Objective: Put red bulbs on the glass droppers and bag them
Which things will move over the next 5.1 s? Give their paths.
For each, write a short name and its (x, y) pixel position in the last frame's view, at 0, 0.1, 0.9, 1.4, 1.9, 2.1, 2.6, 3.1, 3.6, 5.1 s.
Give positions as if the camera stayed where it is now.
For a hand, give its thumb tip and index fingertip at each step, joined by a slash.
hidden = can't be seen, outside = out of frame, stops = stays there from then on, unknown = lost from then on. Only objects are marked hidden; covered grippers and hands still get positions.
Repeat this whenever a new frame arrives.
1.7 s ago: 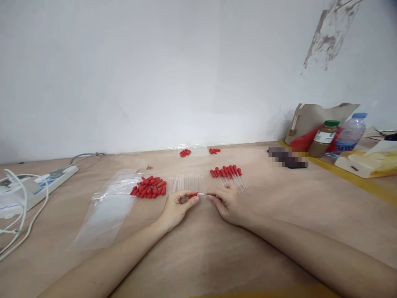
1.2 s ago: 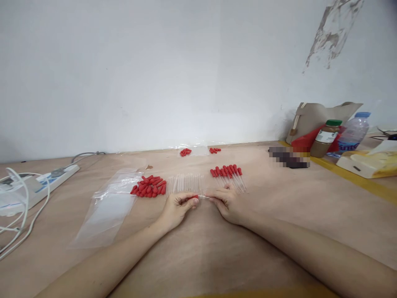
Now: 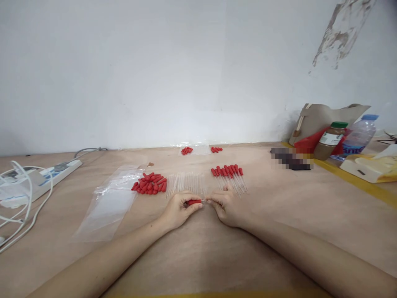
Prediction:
red rubber bulb: (195, 202) (195, 200) (239, 170) stops
clear glass dropper tube: (207, 201) (207, 200) hidden hidden hidden hidden (246, 184) (246, 184) hidden hidden
red rubber bulb: hidden hidden hidden hidden hidden hidden hidden (149, 170) (195, 196) (199, 206)
clear glass dropper tube: hidden hidden hidden hidden hidden hidden (206, 188) (206, 186) (219, 188) (213, 205)
left hand: (202, 204)/(204, 202) (201, 203)/(204, 201) (196, 202)/(201, 197) (196, 202)/(201, 201) (198, 203)/(197, 205) (195, 196)/(191, 200) (149, 168)/(140, 171) (153, 163)/(149, 163) (202, 199)/(199, 194) (205, 208)/(206, 209)
right hand: (212, 201)/(204, 203) (210, 200)/(204, 202) (232, 175)/(236, 183) (228, 177)/(235, 186) (229, 178)/(226, 174) (227, 177)/(227, 176) (207, 181)/(207, 177) (206, 180)/(207, 174) (223, 191)/(217, 189) (220, 203)/(216, 208)

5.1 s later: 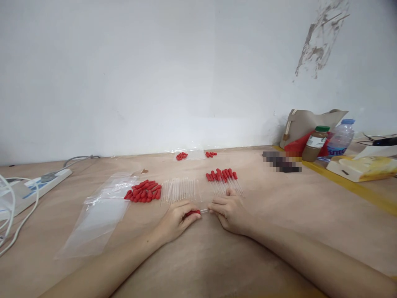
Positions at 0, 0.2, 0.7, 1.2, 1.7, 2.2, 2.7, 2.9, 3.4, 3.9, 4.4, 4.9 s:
red rubber bulb: (194, 213) (194, 214) (193, 205) (216, 175) (213, 175) hidden hidden hidden hidden hidden hidden hidden
clear glass dropper tube: (208, 211) (207, 212) (206, 208) (223, 184) hidden hidden hidden hidden hidden hidden hidden hidden
red rubber bulb: hidden hidden hidden hidden hidden hidden hidden hidden (142, 182) (189, 196) (194, 202) (195, 208)
clear glass dropper tube: hidden hidden hidden hidden hidden (198, 191) (214, 191) (213, 192) (215, 192) (215, 195) (207, 201) (207, 204)
left hand: (200, 214)/(201, 216) (200, 215)/(201, 216) (195, 207)/(199, 202) (196, 212)/(192, 217) (196, 213)/(191, 217) (196, 212)/(191, 217) (157, 178)/(156, 179) (146, 178)/(141, 181) (149, 175)/(141, 177) (186, 196)/(188, 193) (196, 204)/(200, 204) (198, 209)/(201, 211)
right hand: (215, 209)/(211, 213) (212, 211)/(210, 217) (212, 211)/(209, 213) (217, 181)/(221, 189) (212, 181)/(217, 188) (200, 187)/(203, 182) (220, 194)/(214, 192) (221, 195)/(214, 194) (221, 196)/(215, 194) (218, 199)/(212, 198) (214, 203)/(209, 204) (215, 204)/(206, 206)

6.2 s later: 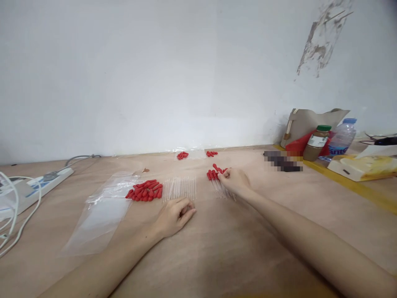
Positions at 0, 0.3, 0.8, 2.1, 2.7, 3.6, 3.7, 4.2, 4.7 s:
red rubber bulb: hidden hidden hidden (149, 182) (150, 175) (192, 197) (192, 198) (194, 206) (193, 209)
clear glass dropper tube: hidden hidden hidden (226, 189) (228, 190) (206, 194) (205, 196) (206, 204) (205, 206)
left hand: (193, 210)/(191, 212) (193, 211)/(187, 216) (194, 211)/(191, 214) (156, 178)/(151, 178) (157, 172)/(151, 177) (193, 200)/(197, 198) (194, 201)/(197, 198) (196, 207)/(200, 208) (198, 209)/(201, 210)
right hand: (220, 176)/(223, 184) (218, 177)/(221, 183) (211, 179)/(213, 182) (231, 192)/(223, 189) (231, 191)/(225, 188) (212, 197)/(206, 195) (211, 198)/(205, 196) (210, 202)/(203, 203) (209, 204)/(207, 210)

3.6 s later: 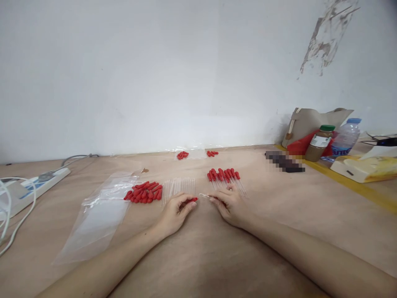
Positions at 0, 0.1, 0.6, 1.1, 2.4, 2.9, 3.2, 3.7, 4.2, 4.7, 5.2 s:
red rubber bulb: (193, 199) (193, 201) (195, 209) (194, 212) (217, 171) (210, 175) hidden hidden hidden hidden hidden
clear glass dropper tube: (208, 196) (207, 198) (207, 207) (207, 209) (225, 181) (214, 188) hidden hidden hidden hidden hidden
red rubber bulb: hidden hidden hidden hidden hidden hidden hidden (139, 181) (143, 180) (194, 200) (196, 204)
clear glass dropper tube: hidden hidden hidden hidden hidden hidden (195, 191) (196, 192) (202, 186) (216, 197) (210, 204)
left hand: (195, 203)/(198, 200) (195, 204)/(199, 201) (198, 210)/(202, 211) (199, 212)/(203, 213) (192, 212)/(184, 219) (192, 212)/(184, 219) (193, 213)/(185, 220) (147, 179)/(145, 179) (144, 180)/(137, 186) (192, 200)/(198, 197) (196, 207)/(202, 206)
right hand: (214, 199)/(208, 198) (213, 200)/(207, 199) (212, 205)/(205, 205) (211, 207)/(208, 213) (220, 178)/(227, 185) (211, 178)/(216, 182) (196, 186)/(197, 178) (193, 189)/(197, 176) (199, 183)/(200, 176) (218, 198)/(213, 197) (216, 206)/(211, 207)

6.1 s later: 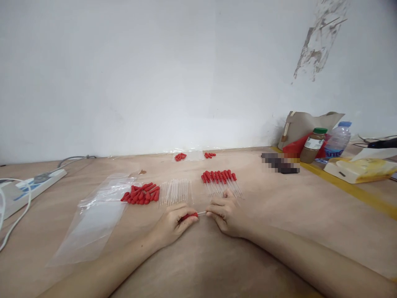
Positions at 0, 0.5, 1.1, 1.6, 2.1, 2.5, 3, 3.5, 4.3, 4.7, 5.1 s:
red rubber bulb: (191, 215) (192, 215) (217, 171) (208, 176) (207, 176) hidden hidden hidden hidden hidden hidden
clear glass dropper tube: (205, 213) (204, 214) (225, 181) (215, 186) (215, 187) hidden hidden hidden hidden hidden hidden
red rubber bulb: hidden hidden hidden hidden hidden hidden (136, 177) (141, 172) (191, 201) (191, 201) (191, 209)
clear glass dropper tube: hidden hidden hidden hidden hidden hidden (189, 193) (216, 195) (205, 199) (205, 201) (203, 208)
left hand: (196, 217)/(199, 218) (196, 215)/(201, 215) (190, 211)/(192, 206) (190, 211)/(193, 206) (190, 210)/(193, 208) (175, 189)/(176, 184) (147, 182)/(142, 184) (152, 173)/(147, 174) (192, 202)/(187, 202) (194, 205)/(196, 201) (195, 210)/(198, 212)
right hand: (210, 211)/(208, 216) (205, 213)/(204, 218) (222, 180)/(226, 187) (212, 181)/(220, 190) (214, 181)/(222, 189) (202, 189)/(202, 185) (193, 191)/(194, 180) (220, 199)/(218, 205) (210, 201)/(204, 202) (209, 204)/(201, 202) (209, 207)/(198, 209)

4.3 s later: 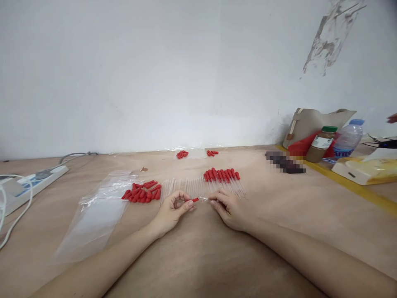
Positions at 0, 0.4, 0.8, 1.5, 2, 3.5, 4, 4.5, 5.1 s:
red rubber bulb: (194, 200) (194, 201) (194, 209) (192, 213) (206, 182) hidden hidden hidden hidden
clear glass dropper tube: (208, 199) (208, 201) (207, 208) (204, 212) (218, 190) hidden hidden hidden hidden
red rubber bulb: hidden hidden hidden hidden hidden hidden (154, 179) (173, 182) (192, 201)
clear glass dropper tube: hidden hidden hidden hidden hidden (201, 193) (229, 209) (222, 193) (209, 200)
left hand: (195, 202)/(190, 201) (197, 205)/(199, 201) (198, 210)/(200, 212) (199, 215)/(200, 217) (190, 209)/(190, 198) (195, 215)/(186, 223) (163, 184)/(159, 184) (173, 175)/(173, 176) (194, 203)/(194, 195)
right hand: (214, 201)/(207, 202) (213, 204)/(204, 202) (212, 207)/(201, 209) (210, 214)/(203, 215) (221, 191)/(217, 193) (201, 187)/(203, 185) (224, 196)/(229, 201) (222, 193)/(218, 192) (213, 203)/(209, 204)

